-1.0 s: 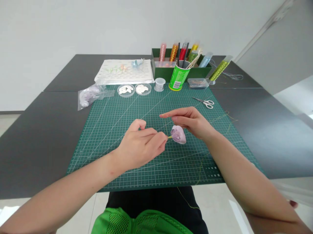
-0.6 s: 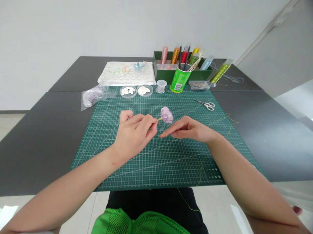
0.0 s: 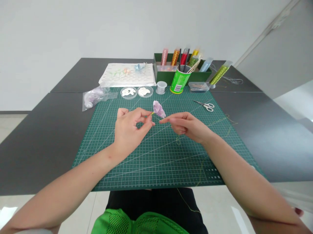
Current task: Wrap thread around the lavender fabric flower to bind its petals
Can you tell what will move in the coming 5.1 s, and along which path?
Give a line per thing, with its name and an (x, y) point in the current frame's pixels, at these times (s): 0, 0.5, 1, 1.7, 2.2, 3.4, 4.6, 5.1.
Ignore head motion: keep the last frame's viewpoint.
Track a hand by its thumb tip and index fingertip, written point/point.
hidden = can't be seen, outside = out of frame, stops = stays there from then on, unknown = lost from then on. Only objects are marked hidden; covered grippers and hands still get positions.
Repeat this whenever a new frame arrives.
lavender fabric flower on a wire stem: (158, 110) (161, 112) (163, 117) (168, 117) (171, 118) (172, 118) (169, 129) (176, 140)
long thin green thread: (204, 159) (216, 140) (216, 140) (217, 139) (215, 136) (216, 137) (203, 159) (202, 161)
left hand: (149, 116)/(152, 118) (151, 118)/(153, 120) (156, 123)/(158, 123) (162, 125)/(162, 126) (167, 126)/(165, 133) (167, 127)/(166, 130) (156, 132)/(158, 136) (163, 141)/(162, 146)
right hand: (170, 120)/(160, 124) (178, 113)/(182, 98) (155, 125)/(156, 124) (163, 121)/(161, 123) (167, 123)/(170, 131) (168, 123)/(164, 127) (171, 123)/(169, 122) (167, 118)/(163, 117)

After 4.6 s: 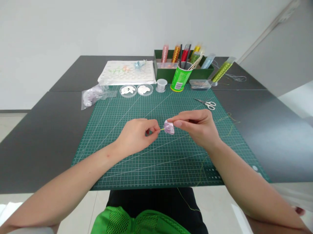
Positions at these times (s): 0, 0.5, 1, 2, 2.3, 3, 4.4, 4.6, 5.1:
lavender fabric flower on a wire stem: (168, 128) (176, 140) (165, 115) (169, 132) (172, 136) (167, 120) (165, 121) (169, 130) (174, 138)
left hand: (156, 132)/(157, 136) (162, 141)/(162, 146) (154, 122)/(153, 127) (156, 134)/(156, 137) (158, 138)/(158, 141) (156, 125)/(153, 130) (155, 129)/(153, 132) (156, 134)/(154, 137) (160, 141)/(157, 145)
right hand: (171, 123)/(168, 121) (167, 118)/(162, 116) (162, 125)/(160, 126) (170, 133)/(164, 130) (167, 122)/(163, 120) (162, 134)/(158, 135) (167, 129)/(162, 125) (167, 124)/(162, 120) (164, 120)/(159, 118)

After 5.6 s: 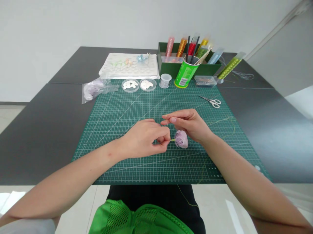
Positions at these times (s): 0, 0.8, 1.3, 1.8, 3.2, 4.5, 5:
lavender fabric flower on a wire stem: (180, 139) (169, 111) (166, 114) (162, 104) (174, 107) (164, 102) (173, 122)
long thin green thread: (204, 164) (204, 164) (204, 165) (204, 162) (223, 143) (223, 145) (215, 158)
left hand: (164, 141)/(162, 145) (156, 117)/(155, 123) (155, 119)/(159, 120) (153, 112)/(153, 115) (167, 124)/(168, 123) (161, 113)/(159, 117) (167, 130)/(166, 134)
right hand: (168, 120)/(162, 119) (164, 127)/(159, 129) (165, 128)/(160, 130) (175, 103)/(172, 111) (169, 113)/(165, 115) (167, 118)/(165, 120) (179, 129)/(176, 131)

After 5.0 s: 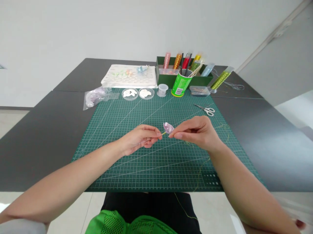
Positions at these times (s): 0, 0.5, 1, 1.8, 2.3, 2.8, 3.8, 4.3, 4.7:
lavender fabric flower on a wire stem: (168, 129) (175, 150) (169, 140) (164, 123) (166, 132) (173, 151) (159, 114) (167, 134) (170, 138)
long thin green thread: (204, 162) (202, 169) (201, 167) (203, 165) (204, 164) (201, 166) stops
left hand: (162, 136)/(161, 140) (167, 151)/(163, 156) (162, 143)/(161, 147) (155, 128)/(154, 131) (159, 136)/(157, 140) (166, 152)/(161, 157) (153, 121)/(151, 125) (158, 136)/(155, 141) (158, 142)/(157, 145)
right hand: (172, 135)/(170, 137) (165, 130)/(161, 128) (172, 132)/(169, 132) (172, 148)/(165, 147) (177, 137)/(171, 135) (164, 125)/(159, 122) (167, 143)/(164, 145) (168, 132)/(162, 129) (165, 123)/(161, 122)

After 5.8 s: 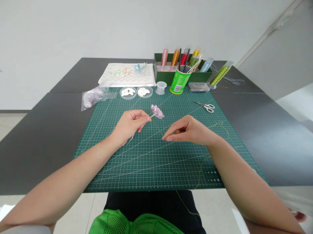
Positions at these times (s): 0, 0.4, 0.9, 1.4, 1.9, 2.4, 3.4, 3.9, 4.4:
lavender fabric flower on a wire stem: (156, 112) (167, 137) (172, 135) (161, 113) (161, 114) (160, 112) (135, 93) (130, 90) (175, 124)
long thin green thread: (202, 164) (200, 165) (200, 167) (202, 164) (200, 165) (201, 163) (205, 157) (202, 188) outside
left hand: (150, 119)/(150, 123) (158, 138)/(158, 142) (163, 140)/(161, 144) (160, 124)/(157, 128) (158, 124)/(159, 124) (158, 122)/(159, 123) (137, 103)/(139, 105) (131, 99)/(132, 102) (171, 136)/(168, 138)
right hand: (165, 141)/(162, 141) (169, 134)/(161, 136) (174, 107)/(160, 130) (176, 108)/(162, 131) (177, 109)/(162, 131) (177, 108)/(177, 109) (200, 95)/(215, 108) unknown

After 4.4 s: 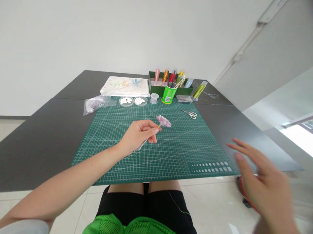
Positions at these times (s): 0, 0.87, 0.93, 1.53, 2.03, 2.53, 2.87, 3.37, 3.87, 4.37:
lavender fabric flower on a wire stem: (163, 122) (164, 135) (163, 135) (155, 132) (160, 146) (160, 147) (158, 139) (158, 137) (159, 142) (161, 144)
long thin green thread: (177, 204) (157, 143) (156, 143) (160, 153) (149, 133) (151, 142) (154, 151) (157, 158) (153, 146) (150, 136)
left hand: (161, 130)/(159, 133) (157, 143)/(156, 149) (155, 142)/(155, 148) (148, 139)/(148, 143) (152, 152)/(150, 155) (152, 152)/(148, 156) (151, 145)/(148, 149) (152, 144)/(147, 148) (152, 148)/(148, 152) (154, 150)/(149, 154)
right hand: (222, 154)/(213, 146) (159, 137)/(155, 139) (157, 137)/(153, 138) (170, 163)/(166, 161) (151, 121)/(149, 124) (149, 135)/(147, 137) (159, 152)/(156, 156) (173, 174)/(162, 176) unknown

